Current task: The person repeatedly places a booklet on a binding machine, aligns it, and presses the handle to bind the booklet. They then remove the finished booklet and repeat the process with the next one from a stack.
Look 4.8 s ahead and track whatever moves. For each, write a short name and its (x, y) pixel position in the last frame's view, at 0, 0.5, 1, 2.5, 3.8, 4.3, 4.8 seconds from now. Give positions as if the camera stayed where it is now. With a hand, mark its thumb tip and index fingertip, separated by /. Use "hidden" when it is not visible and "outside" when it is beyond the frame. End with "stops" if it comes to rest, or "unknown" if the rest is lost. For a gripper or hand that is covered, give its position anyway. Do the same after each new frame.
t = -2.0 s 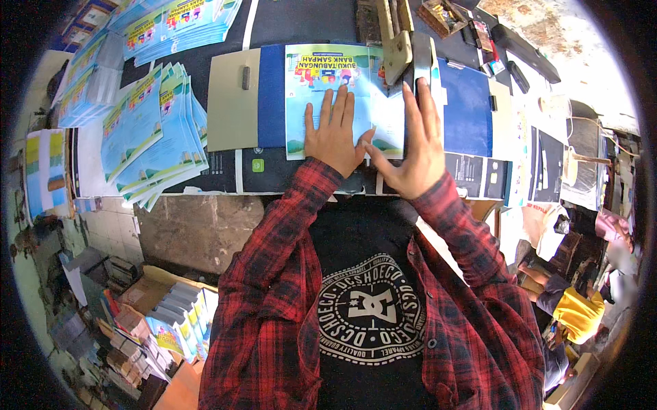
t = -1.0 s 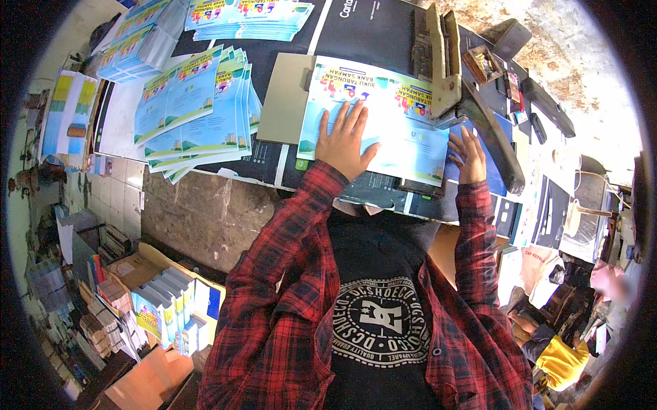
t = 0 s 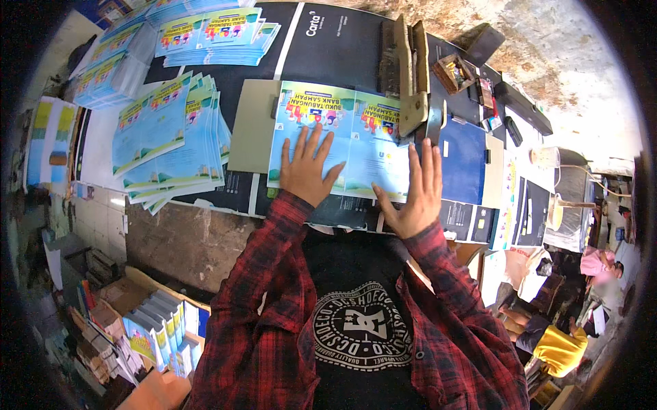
light blue printed booklet: (347, 141) (352, 151) (160, 135) (169, 137) stops
light blue printed booklet: (507, 205) (507, 205) (507, 205) (511, 203) (437, 165) (427, 155) (433, 160)
binding machine's dark metal handle: (432, 138) (463, 161) stops
left hand: (338, 164)/(324, 132) (290, 136)/(275, 131) (104, 136)/(104, 136) (434, 259)/(436, 254) (375, 137)/(380, 132) (349, 125)/(351, 129) (370, 133)/(364, 132)
right hand: (384, 187)/(416, 146) (406, 166)/(427, 145) (443, 212)/(467, 196) (524, 202)/(519, 206) (430, 153)/(445, 140) (425, 144)/(442, 130) (427, 146)/(453, 132)

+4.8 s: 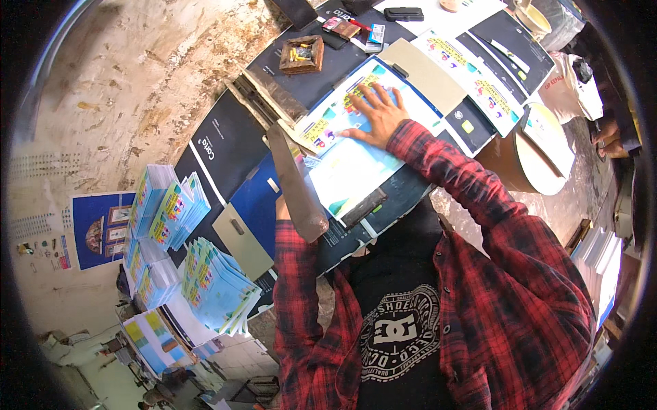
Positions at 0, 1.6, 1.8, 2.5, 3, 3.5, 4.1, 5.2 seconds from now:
light blue printed booklet: (358, 141) (352, 143) (350, 148) (334, 159) (339, 159) (348, 144) (317, 178) (330, 175)
left hand: (305, 176)/(309, 172) (344, 191)/(316, 174) (344, 184)/(318, 170) (346, 181)/(319, 169) (342, 181)/(319, 166) (331, 190)/(312, 174) (320, 195)/(301, 184) (287, 193)/(288, 191)
right hand: (346, 134)/(355, 94) (369, 118)/(382, 68) (378, 111)/(385, 65) (324, 209)/(307, 157) (333, 94)/(339, 72) (395, 85)/(401, 62) (257, 169)/(240, 135) (379, 138)/(382, 102)

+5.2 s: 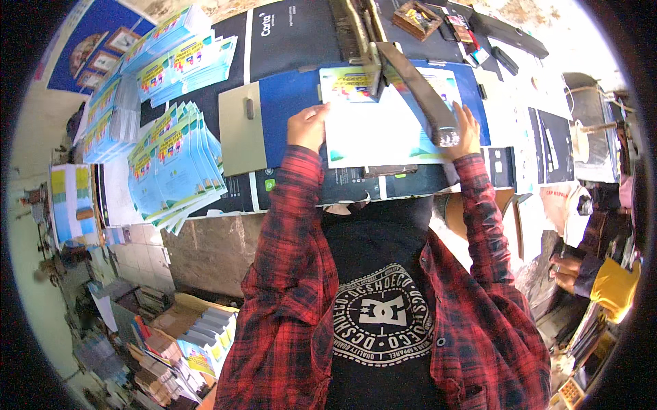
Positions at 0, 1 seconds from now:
light blue printed booklet: (390, 118) (356, 112)
left hand: (328, 107)/(326, 107) (298, 114)/(284, 99)
right hand: (432, 125)/(454, 102) (386, 125)/(410, 95)

